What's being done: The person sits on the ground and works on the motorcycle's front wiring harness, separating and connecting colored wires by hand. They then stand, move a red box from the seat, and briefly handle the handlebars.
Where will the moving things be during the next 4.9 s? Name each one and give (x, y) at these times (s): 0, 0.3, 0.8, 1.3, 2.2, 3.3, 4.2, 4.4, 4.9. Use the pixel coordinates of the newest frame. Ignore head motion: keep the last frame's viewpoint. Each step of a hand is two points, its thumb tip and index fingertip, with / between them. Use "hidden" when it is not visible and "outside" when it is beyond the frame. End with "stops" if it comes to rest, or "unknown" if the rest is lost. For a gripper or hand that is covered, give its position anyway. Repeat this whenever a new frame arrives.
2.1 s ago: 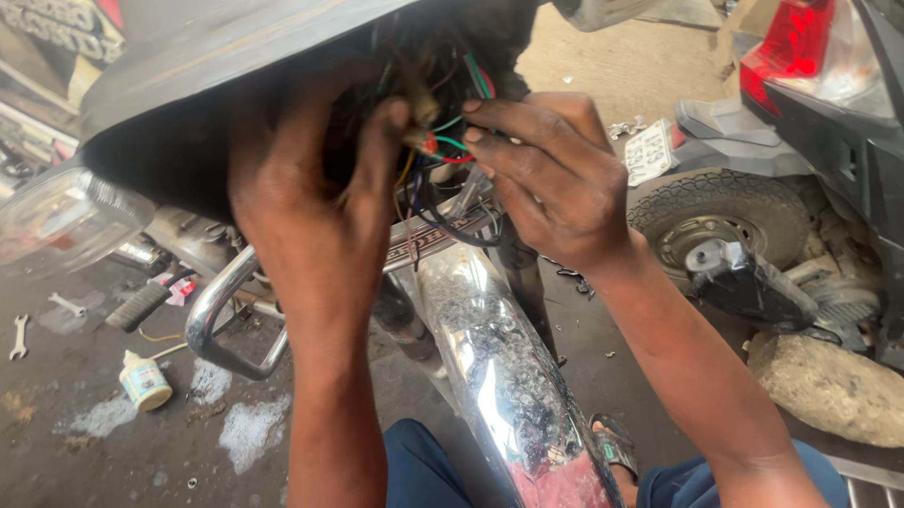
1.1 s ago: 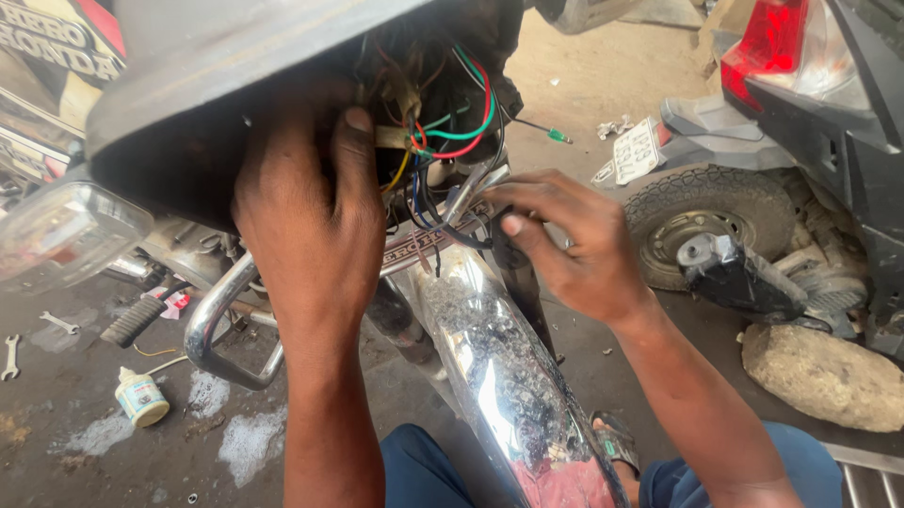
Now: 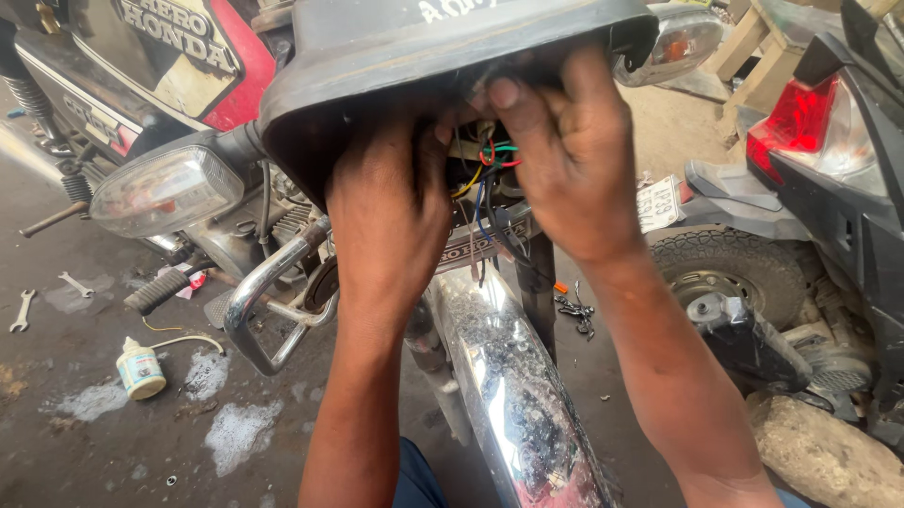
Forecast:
left hand: (438, 124)/(430, 117) (418, 127)/(428, 113) (388, 147)/(387, 127) (392, 119)/(380, 100) (464, 131)/(428, 111) (462, 121)/(446, 111) (460, 114)/(441, 109) (456, 119)/(443, 119) (451, 123)/(434, 92)
right hand: (499, 79)/(507, 60) (488, 91)/(498, 87) (509, 79)/(511, 83) (515, 73)/(514, 86) (512, 95)/(506, 96) (537, 67)/(520, 88) (518, 68)/(498, 93) (516, 64)/(505, 117) (510, 70)/(508, 112)

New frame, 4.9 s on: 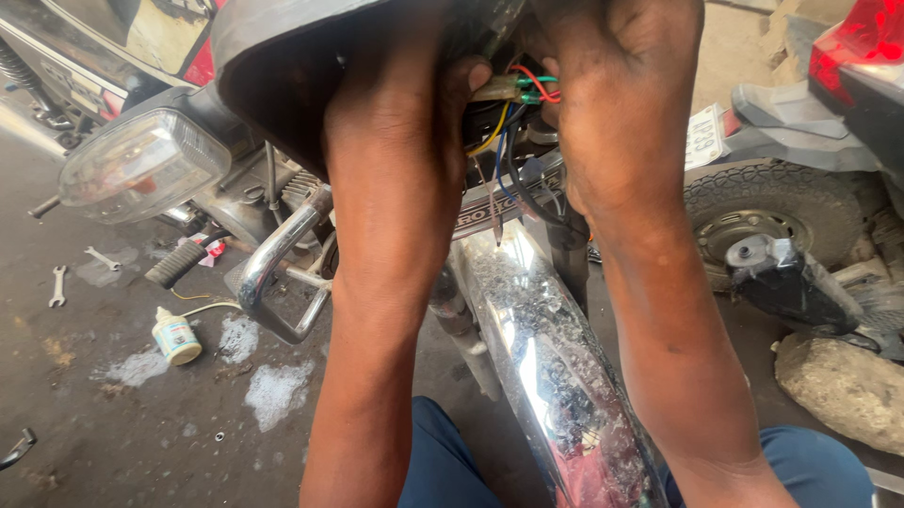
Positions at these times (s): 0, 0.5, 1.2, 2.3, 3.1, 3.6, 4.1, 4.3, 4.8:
bundle of colored wires: (514, 93) (515, 92) (530, 90) (531, 83) (492, 101) (450, 108) (450, 101) (462, 99) (479, 93)
left hand: (470, 58)/(448, 19) (460, 80)/(473, 23) (453, 88)/(475, 23) (484, 64)/(446, 20) (416, 56)/(395, 62) (367, 69)/(356, 69) (380, 51)/(365, 47) (387, 50)/(371, 62) (415, 57)/(394, 43)
right hand: outside/(539, 38) outside/(533, 43) (554, 4)/(551, 61) (655, 95)/(650, 29) (534, 155)/(525, 98) (672, 98)/(660, 78) (478, 61)/(489, 10) (521, 37)/(501, 31) (560, 16)/(538, 21)

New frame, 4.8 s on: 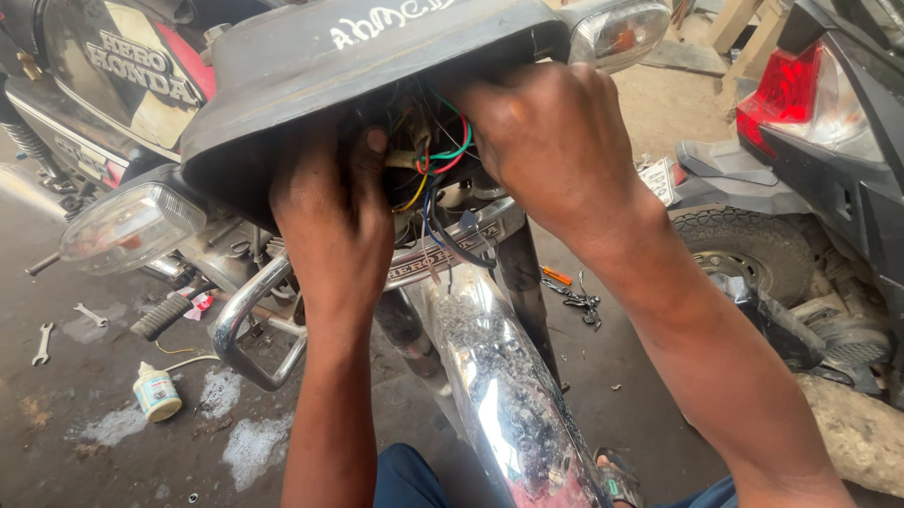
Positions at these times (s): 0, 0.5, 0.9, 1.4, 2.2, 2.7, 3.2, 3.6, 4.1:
bundle of colored wires: (427, 158) (424, 157) (450, 162) (494, 133) (449, 154) (445, 156) (443, 163) (435, 163) (438, 157)
left hand: (369, 132)/(352, 121) (366, 135)/(362, 111) (436, 112)/(419, 81) (474, 116)/(468, 102) (386, 128)/(387, 111) (389, 109)/(361, 102) (390, 116)/(379, 108) (382, 124)/(379, 96) (388, 120)/(368, 102)
right hand: (490, 97)/(473, 101) (485, 92)/(451, 80) (492, 85)/(493, 91) unknown

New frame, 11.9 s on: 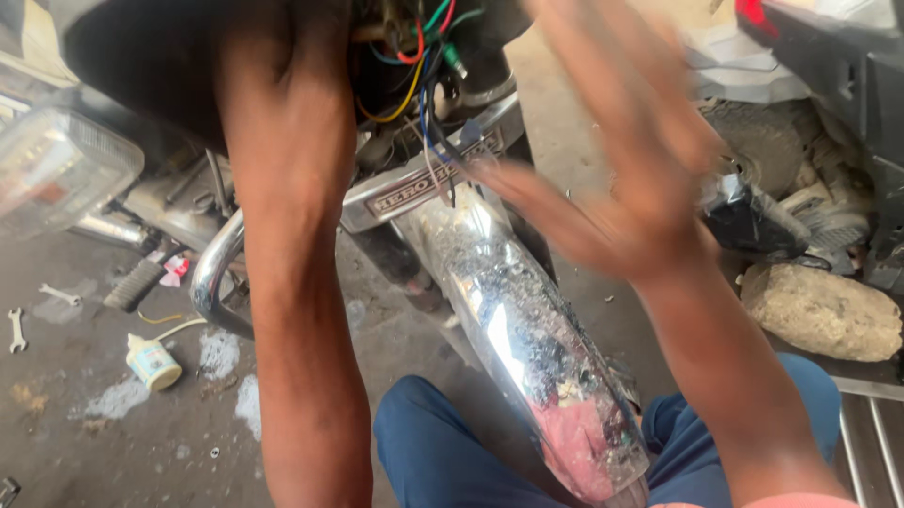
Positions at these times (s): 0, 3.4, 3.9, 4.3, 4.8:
bundle of colored wires: (417, 54) (315, 86) (305, 61) (364, 51) (372, 38)
left hand: (325, 8)/(327, 19) (230, 59)/(229, 76) (224, 15)/(216, 12) (253, 17)/(261, 24) (245, 5)/(268, 37)
right hand: (501, 168)/(566, 66) (577, 231)/(569, 219) (428, 55)/(420, 8) (460, 73)/(444, 38) (471, 56)/(469, 43)

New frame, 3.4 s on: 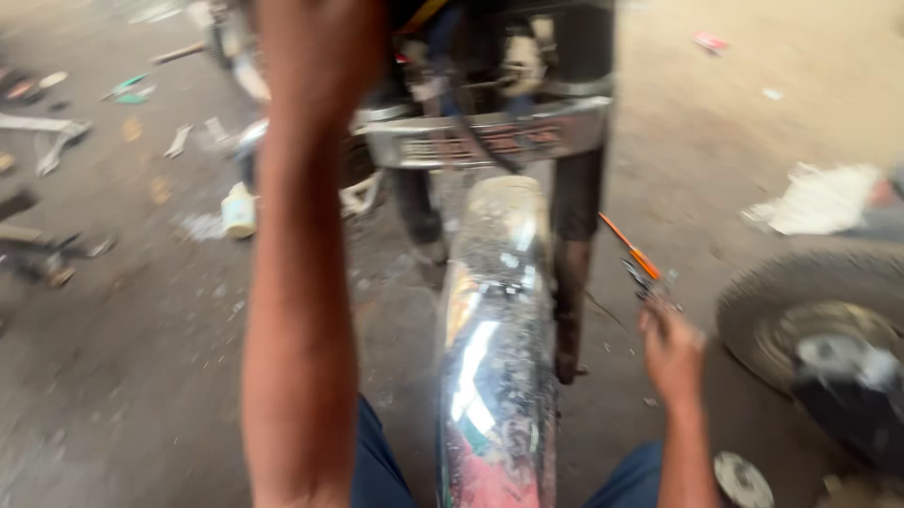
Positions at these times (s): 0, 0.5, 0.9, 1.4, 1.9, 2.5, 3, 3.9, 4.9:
bundle of colored wires: (441, 28) outside outside outside outside outside outside outside outside
right hand: (647, 312)/(645, 295) (522, 15)/outside (545, 46)/outside (574, 37)/(579, 22) (491, 17)/outside (529, 31)/outside (543, 17)/outside (494, 97)/(475, 72) outside

